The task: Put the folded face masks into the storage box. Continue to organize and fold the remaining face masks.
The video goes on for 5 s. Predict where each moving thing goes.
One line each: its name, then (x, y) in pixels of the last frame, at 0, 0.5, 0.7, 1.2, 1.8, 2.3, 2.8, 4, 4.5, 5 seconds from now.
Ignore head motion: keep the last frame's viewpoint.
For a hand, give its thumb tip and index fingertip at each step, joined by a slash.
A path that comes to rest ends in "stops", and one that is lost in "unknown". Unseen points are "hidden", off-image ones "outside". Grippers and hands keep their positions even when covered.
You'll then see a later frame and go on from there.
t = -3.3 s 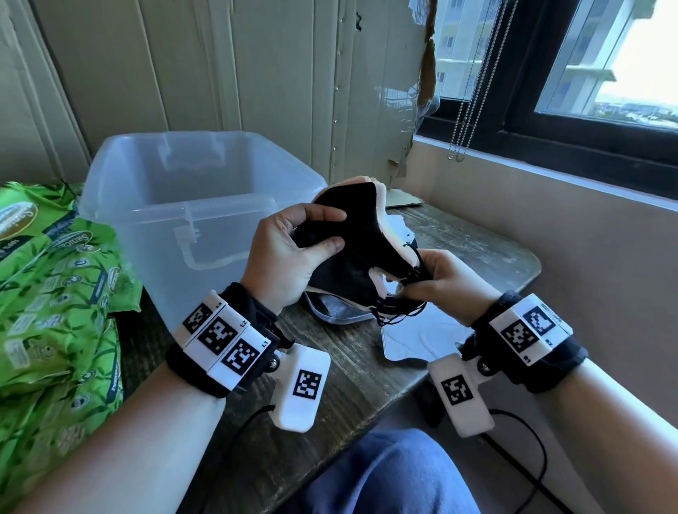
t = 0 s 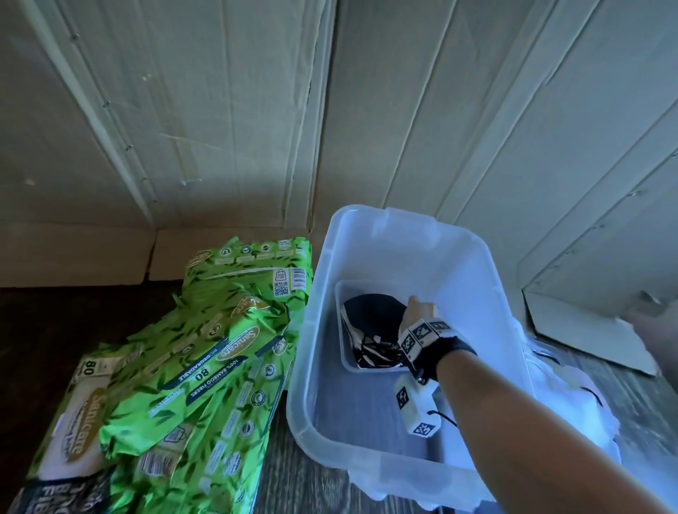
white face mask: hidden hidden hidden outside outside outside outside (621, 509) (677, 498) outside

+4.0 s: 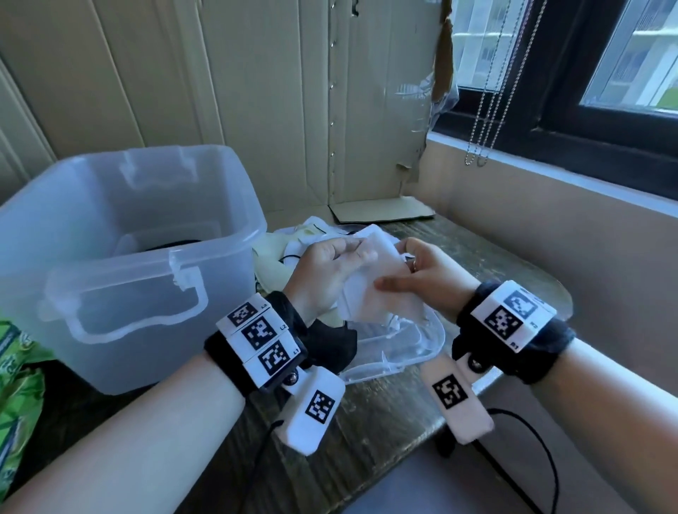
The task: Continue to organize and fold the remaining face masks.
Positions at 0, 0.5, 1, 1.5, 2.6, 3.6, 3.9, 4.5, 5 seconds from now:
white face mask: (366, 288) (369, 281) (340, 327) (279, 372) (272, 363) (264, 359) (282, 307) (237, 105) (141, 62)
white face mask: (387, 270) (409, 238) (352, 312) (322, 339) (319, 330) hidden hidden hidden hidden
black face mask: (333, 344) (333, 344) (333, 344) hidden hidden hidden (351, 262) (358, 128) (290, 150)
left hand: (368, 251)/(373, 253) (365, 240)/(379, 238) (351, 292)/(355, 288) (300, 336)/(313, 304) (294, 316)/(298, 291) (276, 312)/(299, 296) (289, 293)/(315, 280) (268, 146)/(273, 136) (233, 49)/(261, 134)
right hand: (373, 284)/(383, 262) (410, 219)/(427, 217) (344, 310)/(339, 313) (299, 295)/(313, 294) (304, 308)/(317, 254) (331, 340)/(324, 345) (353, 273)/(350, 286) (392, 156)/(378, 94) (317, 173)/(316, 178)

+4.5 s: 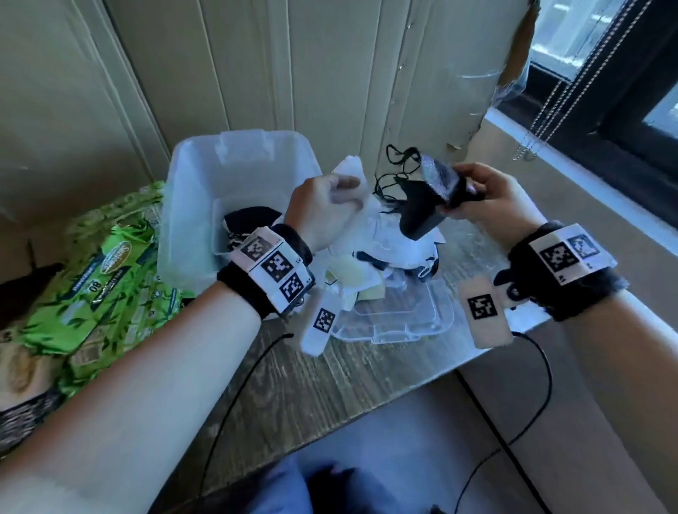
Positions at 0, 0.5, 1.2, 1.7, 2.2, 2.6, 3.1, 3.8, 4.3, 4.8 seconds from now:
white face mask: (352, 196) (326, 227) (307, 219) (316, 220) (280, 224) (277, 245) (280, 250) (285, 259) (282, 263) (279, 266)
black face mask: (426, 201) (380, 225) (323, 171) (335, 174) (324, 224) (303, 204) (306, 204) (292, 215) (298, 239) (279, 230)
black face mask: hidden hidden (383, 215) (390, 233) (404, 240) (395, 212) (312, 164) (308, 207) (316, 230) (343, 207)
left hand: (358, 199)/(360, 184) (361, 179)/(358, 198) (320, 154)/(316, 160) (339, 149)/(339, 157) (337, 161)/(328, 195) (302, 196)/(304, 161) (337, 180)/(332, 171) (293, 156)/(310, 198) (306, 217)/(317, 216) (283, 179)/(305, 206)
right hand: (445, 214)/(446, 176) (390, 222)/(388, 223) (383, 185)/(388, 171) (361, 180)/(360, 160) (351, 204)/(386, 201) (361, 174)/(379, 167) (348, 166)/(324, 159) (319, 192)/(330, 193) (322, 208)/(330, 189) (356, 185)/(365, 173)

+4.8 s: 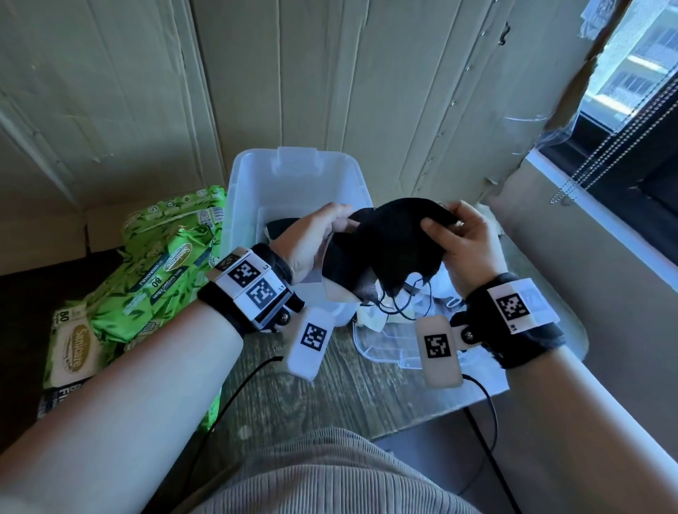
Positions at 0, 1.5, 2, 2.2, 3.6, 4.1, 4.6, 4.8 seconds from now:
black face mask: (350, 260) (373, 264) (387, 224) (383, 227) (364, 248) (384, 253) (382, 243) (388, 243)
black face mask: (403, 242) (378, 259) hidden hidden hidden hidden hidden hidden
white face mask: hidden hidden hidden hidden (445, 293) (445, 293) (455, 257) (449, 264)
pale pink face mask: hidden hidden hidden hidden (473, 281) (473, 281) (451, 288) (440, 292)
black face mask: hidden hidden hidden hidden (422, 314) (422, 314) (432, 281) (449, 281)
clear plastic lid: (392, 339) (392, 339) (392, 339) hidden (431, 358) (452, 377) stops
left hand: (351, 209)/(369, 237) (370, 251)/(381, 228) (347, 204)/(337, 193) (359, 213)/(341, 195) (356, 249)/(366, 231) (379, 253)/(390, 235) (385, 235)/(386, 236) (394, 207)/(392, 230)
right hand: (417, 222)/(430, 215) (380, 248)/(383, 218) (405, 226)/(400, 222) (384, 241)/(391, 216) (412, 396)/(406, 385) (420, 328)/(420, 286) (454, 265)/(458, 257) (452, 260)/(466, 245)

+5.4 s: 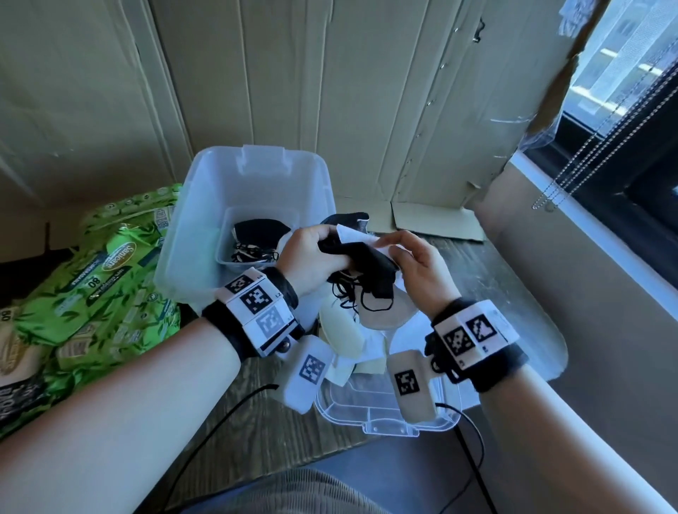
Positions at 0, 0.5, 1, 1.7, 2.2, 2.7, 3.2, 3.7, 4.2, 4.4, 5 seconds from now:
black face mask: (347, 223) (351, 225) hidden hidden hidden hidden (367, 243) (352, 220) (356, 249) (341, 246) (329, 295)
white face mask: (358, 237) hidden hidden hidden hidden hidden hidden (385, 257) (421, 234) (435, 225) (362, 260)
pale pink face mask: (386, 305) (381, 306) (366, 291) (395, 269) (394, 311) (393, 301) (413, 282) (394, 294) (419, 279) (452, 273) (394, 295)
black face mask: (369, 265) (368, 259) (353, 230) (351, 250) (360, 269) (365, 268) (345, 294) (346, 274) (352, 279) (338, 270) hidden
left hand: (357, 261)/(356, 238) (362, 264)/(361, 244) (338, 235)/(335, 244) (345, 257)/(340, 247) (361, 277)/(339, 288) (365, 278)/(351, 290) (372, 293)/(374, 268) (358, 236)/(361, 233) (364, 241)/(370, 248) (332, 247)/(353, 240) (351, 251)/(359, 262)
right hand: (389, 246)/(370, 245) (378, 250)/(372, 243) (376, 292)/(391, 237) (416, 250)/(403, 236) (406, 282)/(389, 272) (381, 277)/(394, 277) (417, 260)/(431, 268) (396, 290)/(407, 292) (420, 249)/(428, 268) (449, 242)/(448, 243) (385, 267)/(384, 272)

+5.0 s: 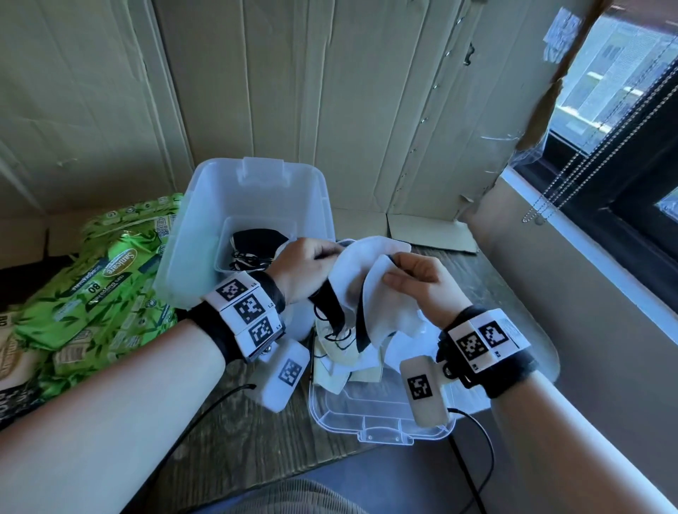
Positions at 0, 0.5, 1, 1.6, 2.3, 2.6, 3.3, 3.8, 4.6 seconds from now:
white face mask: (358, 267) (347, 275) (337, 264) (355, 250) (355, 256) hidden hidden hidden hidden
pale pink face mask: (389, 302) (386, 305) (398, 257) (362, 291) (366, 294) (365, 288) (373, 296) (377, 252) (369, 277)
left hand: (347, 259)/(355, 270) (349, 254)/(347, 274) (325, 252)/(339, 209) (354, 268)/(369, 244) (372, 270)/(374, 256) (358, 277)/(377, 232) (363, 283)/(382, 269) (343, 229)/(326, 210) (354, 292)/(378, 280)
right hand: (380, 275)/(379, 280) (374, 277)/(363, 275) (406, 236)/(403, 238) (374, 257)/(379, 236) (379, 253)/(395, 239) (369, 262)/(381, 247) (377, 261)/(401, 212) (395, 248)/(396, 243) (385, 273)/(393, 236)

